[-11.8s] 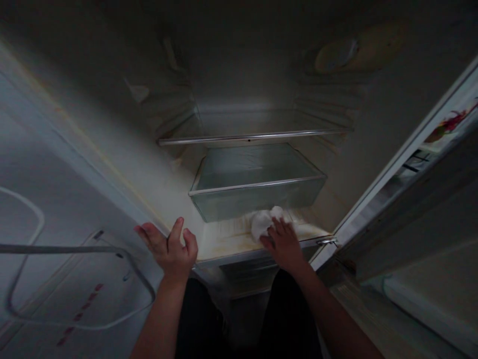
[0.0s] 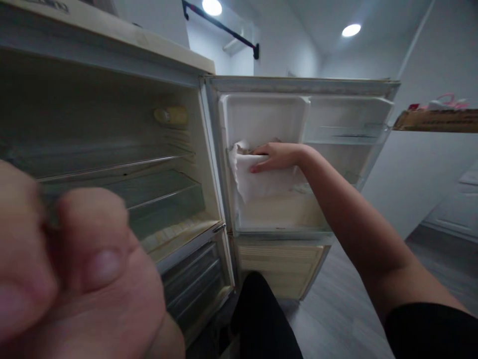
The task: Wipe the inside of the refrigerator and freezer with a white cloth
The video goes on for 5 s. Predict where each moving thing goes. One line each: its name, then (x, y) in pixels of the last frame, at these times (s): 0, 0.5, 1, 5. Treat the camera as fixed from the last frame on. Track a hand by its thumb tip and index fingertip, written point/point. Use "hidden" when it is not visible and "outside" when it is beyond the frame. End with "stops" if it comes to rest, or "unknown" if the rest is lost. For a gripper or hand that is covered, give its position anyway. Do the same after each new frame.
upper refrigerator door: (299, 160) (299, 160) (299, 160) (303, 171)

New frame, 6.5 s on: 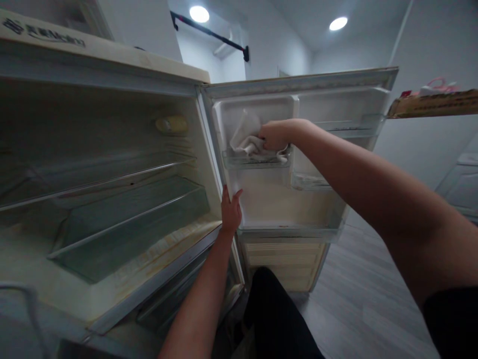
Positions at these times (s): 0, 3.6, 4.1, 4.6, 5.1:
white cloth: (252, 142) (301, 113) outside (301, 144) (314, 131)
upper refrigerator door: (293, 160) (286, 171) (284, 173) (283, 170) (282, 166)
right hand: (261, 147)/(261, 145) (310, 131)/(318, 137) (419, 113)/(389, 107) (308, 158)/(312, 140) (315, 142)/(316, 133)

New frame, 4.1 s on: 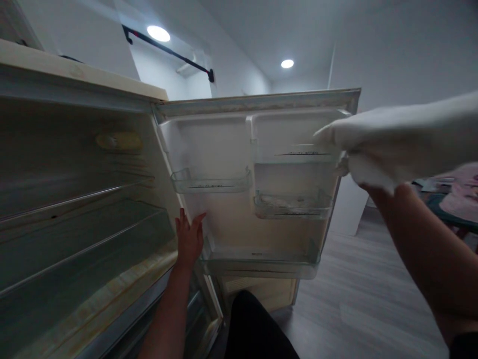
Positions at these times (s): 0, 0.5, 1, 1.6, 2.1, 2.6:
white cloth: (396, 142) (264, 162) (275, 149) (276, 149) (272, 160) (264, 155)
upper refrigerator door: (254, 187) (253, 184) (252, 181) (247, 182) (247, 179) (245, 178)
right hand: (345, 138)/(327, 132) (271, 174)/(274, 157) (277, 159)/(277, 151) (266, 173)/(271, 164) (283, 155)/(274, 145) (271, 147)/(267, 146)

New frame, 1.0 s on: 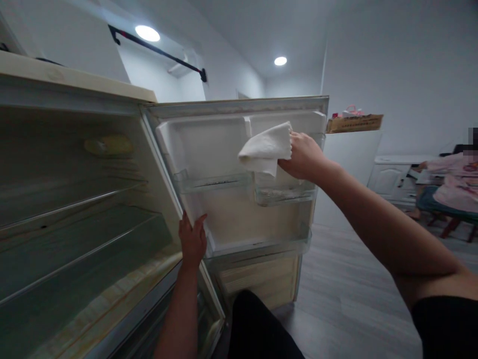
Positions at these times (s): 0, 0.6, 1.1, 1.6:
white cloth: (267, 149) (268, 148) (265, 159) (256, 155)
right hand: (269, 158)/(270, 151) (260, 172)/(264, 163) (276, 154)/(267, 144) (264, 146)/(259, 146)

